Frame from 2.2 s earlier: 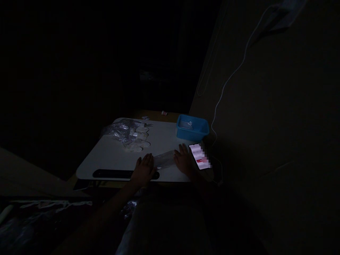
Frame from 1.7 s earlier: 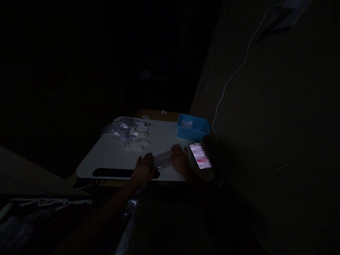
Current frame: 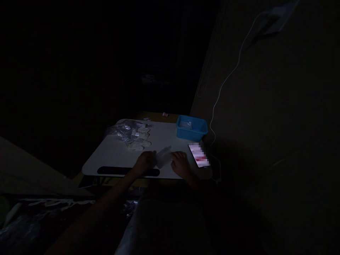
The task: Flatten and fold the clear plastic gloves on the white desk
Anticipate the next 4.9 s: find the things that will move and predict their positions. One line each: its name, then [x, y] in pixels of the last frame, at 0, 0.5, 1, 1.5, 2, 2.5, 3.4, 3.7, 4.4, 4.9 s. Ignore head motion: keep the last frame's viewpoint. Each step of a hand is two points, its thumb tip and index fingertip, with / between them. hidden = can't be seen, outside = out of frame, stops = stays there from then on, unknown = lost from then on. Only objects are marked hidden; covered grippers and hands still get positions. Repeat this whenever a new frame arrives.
left hand: [156, 160]/[156, 156] [160, 162]/[158, 162] [160, 159]/[161, 157] [160, 165]/[161, 163] [161, 163]/[163, 162] [161, 165]/[161, 166] [160, 161]/[164, 154] stops
right hand: [172, 162]/[168, 155] [168, 174]/[166, 161] [169, 169]/[167, 162] [172, 164]/[169, 164] [170, 165]/[171, 166] [172, 163]/[174, 167] [174, 163]/[170, 155] [174, 163]/[171, 156] [163, 166]/[164, 156] [171, 164]/[172, 155]

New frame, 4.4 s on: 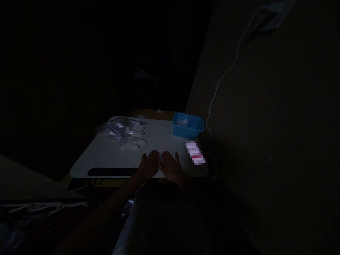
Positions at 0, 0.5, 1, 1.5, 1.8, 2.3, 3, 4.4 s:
clear plastic glove: [161, 159] [165, 159] [167, 158] [165, 158] [166, 158] [162, 158] [165, 158] [167, 154]
left hand: [158, 164]/[160, 154] [159, 162]/[161, 153] [159, 160]/[161, 154] [159, 162]/[160, 157] [159, 163]/[160, 157] [157, 167]/[160, 156] [159, 165]/[160, 158] [163, 153]/[162, 153]
right hand: [159, 165]/[160, 156] [168, 163]/[168, 154] [177, 163]/[174, 152] [176, 162]/[173, 152] [175, 163]/[172, 152] [157, 167]/[158, 155] [171, 160]/[170, 151] [170, 154]/[168, 153]

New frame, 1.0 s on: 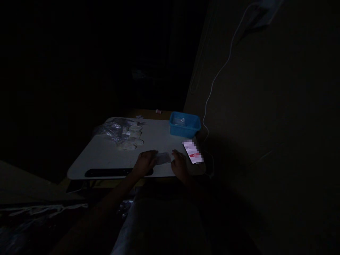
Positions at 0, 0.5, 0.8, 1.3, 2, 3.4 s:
left hand: [156, 159]/[158, 153] [156, 161]/[157, 157] [156, 163]/[157, 156] [155, 166]/[158, 155] [157, 165]/[157, 157] [160, 152]/[159, 152]
right hand: [174, 162]/[171, 151] [174, 161]/[170, 151] [172, 161]/[169, 151] [154, 167]/[155, 155] [168, 159]/[167, 150] [167, 153]/[165, 152]

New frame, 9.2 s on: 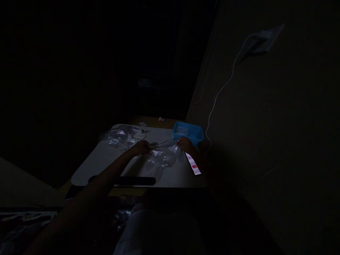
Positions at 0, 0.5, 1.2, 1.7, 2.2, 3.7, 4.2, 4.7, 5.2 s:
left hand: [153, 150]/[150, 149] [149, 147]/[149, 148] [161, 169]/[160, 159] [162, 170]/[159, 160] [162, 172]/[160, 162] [163, 175]/[161, 164] [168, 176]/[165, 165] [167, 176]/[165, 164] [166, 173]/[163, 163]
right hand: [176, 143]/[178, 143] [179, 164]/[173, 152] [174, 167]/[170, 160] [175, 163]/[175, 156] [165, 162]/[162, 154] [155, 148]/[153, 143] [149, 153]/[151, 141] [155, 142]/[153, 139] unknown

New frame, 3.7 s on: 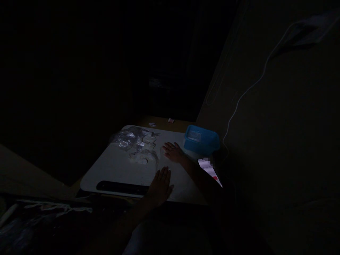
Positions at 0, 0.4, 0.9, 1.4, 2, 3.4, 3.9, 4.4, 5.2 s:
left hand: [173, 185]/[171, 171] [178, 187]/[175, 173] [178, 187]/[175, 173] [176, 183]/[173, 170] [176, 183]/[175, 172] [178, 189]/[179, 179] [187, 192]/[188, 185] [189, 198]/[189, 189] [180, 173]/[183, 166]
right hand: [165, 154]/[163, 147] [158, 159]/[161, 146] [165, 147]/[163, 143] unknown

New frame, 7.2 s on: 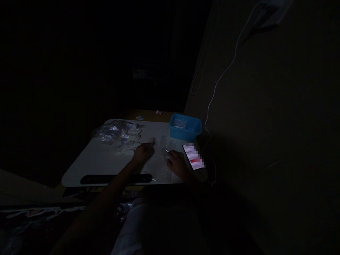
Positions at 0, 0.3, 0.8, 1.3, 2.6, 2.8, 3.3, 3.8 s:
left hand: [153, 149]/[153, 146] [155, 151]/[153, 145] [148, 151]/[150, 150] [149, 152]/[152, 151] [151, 185]/[157, 170] [150, 185]/[156, 173] [148, 178]/[150, 178] [149, 164]/[149, 166]
right hand: [168, 161]/[166, 154] [168, 161]/[166, 154] [169, 156]/[164, 151] [162, 155]/[158, 151] [169, 188]/[166, 171] [171, 188]/[168, 175] [173, 176]/[171, 177] [176, 155]/[174, 158]

